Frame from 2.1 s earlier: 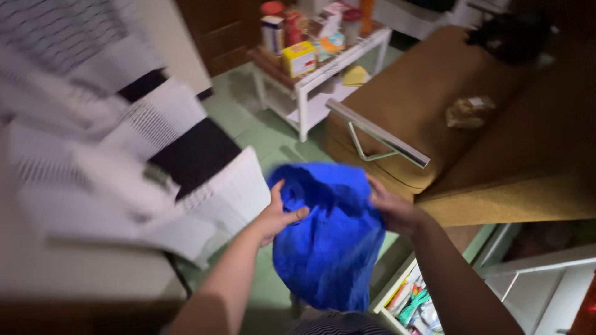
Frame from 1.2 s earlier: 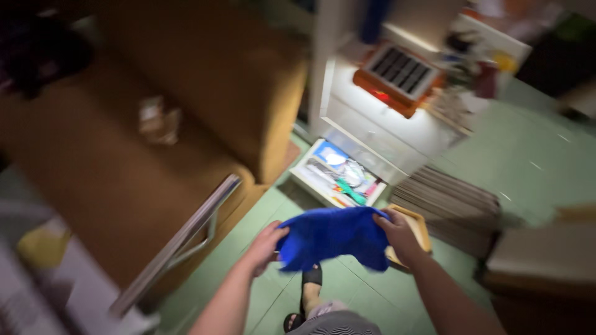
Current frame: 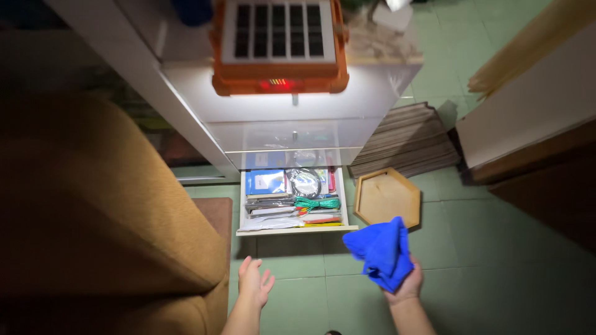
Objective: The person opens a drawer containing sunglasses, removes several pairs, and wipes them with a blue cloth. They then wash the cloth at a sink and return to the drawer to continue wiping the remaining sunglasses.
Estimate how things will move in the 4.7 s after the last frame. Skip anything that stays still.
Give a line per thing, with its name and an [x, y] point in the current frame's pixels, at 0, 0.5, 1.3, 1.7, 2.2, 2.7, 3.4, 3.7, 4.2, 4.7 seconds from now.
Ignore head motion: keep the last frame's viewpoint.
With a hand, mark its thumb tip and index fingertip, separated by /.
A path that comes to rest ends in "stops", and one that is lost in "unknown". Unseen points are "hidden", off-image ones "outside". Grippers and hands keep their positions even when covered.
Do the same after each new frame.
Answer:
blue cloth: [382, 251] [367, 228] [369, 204] [359, 181] [324, 180] [259, 194] [246, 183] [241, 189] [257, 193] [257, 194]
green RCA cable bundle: [316, 203] [316, 203] [316, 203] [316, 203] [316, 203] [316, 203] [317, 200] [365, 189] [386, 203] [381, 207]
left hand: [259, 264]/[249, 258] [287, 230]/[262, 212] [289, 233]/[269, 210] [288, 235]/[267, 212] [287, 196]/[269, 192] [251, 191]/[254, 182] [230, 185]/[237, 171] [221, 190]/[229, 177] [238, 191]/[247, 182] [239, 190]/[247, 182]
right hand: [406, 253]/[391, 241] [382, 218]/[371, 206] [382, 200]/[376, 189] [373, 159]/[363, 154] [338, 174]/[329, 166] [327, 186]/[329, 175] [326, 207]/[329, 200] [364, 201]/[368, 194] [382, 208]/[388, 204] [377, 211]/[387, 203]

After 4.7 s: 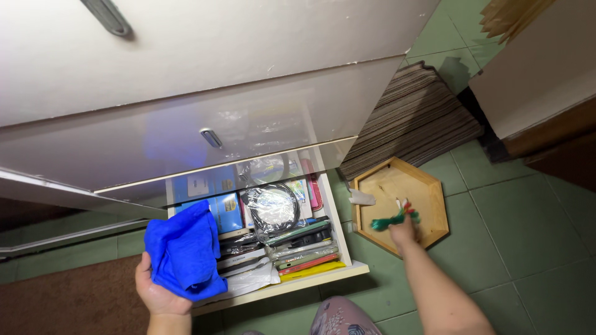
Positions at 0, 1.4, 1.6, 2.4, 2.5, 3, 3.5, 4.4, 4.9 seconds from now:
blue cloth: [185, 251] [209, 238] [181, 261] [179, 267] [185, 264] [205, 256] [153, 291] [151, 323] [159, 321]
green RCA cable bundle: [394, 220] [384, 236] stops
coiled black cable in clear bag: [272, 207] [272, 207] [272, 207] [342, 200] [377, 200] [375, 223] [373, 231] stops
stack of plastic-wrapped phone cases: [246, 264] [246, 264] [246, 264] [246, 264] [246, 264] [246, 264] [246, 264] [246, 264] [216, 273]
left hand: [144, 254]/[164, 232] [189, 225]/[211, 211] [157, 254]/[179, 235] [157, 258]/[173, 243] [164, 256]/[180, 240] [171, 258]/[194, 235] [112, 281]/[141, 262] [127, 296]/[149, 285] [133, 303]/[151, 296]

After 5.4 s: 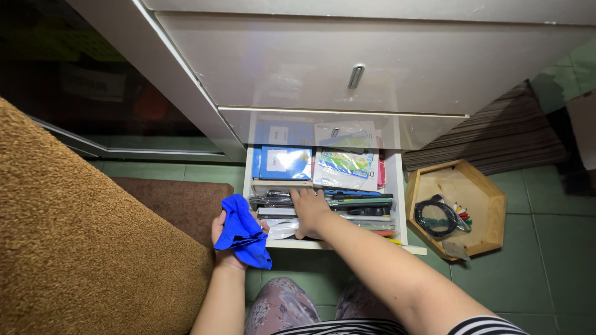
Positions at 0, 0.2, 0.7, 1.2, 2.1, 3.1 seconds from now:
blue cloth: [242, 233] [242, 230] [211, 255] [275, 231] [310, 204] [335, 242]
stack of plastic-wrapped phone cases: [282, 214] [283, 215] [295, 196] [487, 197] [460, 215] [489, 243]
left hand: [222, 211]/[243, 206] [222, 208]/[243, 205] [190, 237]/[220, 227] [259, 206]/[284, 201] [292, 183]/[307, 182] [322, 223]/[335, 216]
right hand: [300, 238]/[295, 190] [301, 238]/[297, 195] [319, 218]/[318, 170] [479, 213]/[517, 199] [447, 229]/[489, 199] [348, 228]/[343, 208]

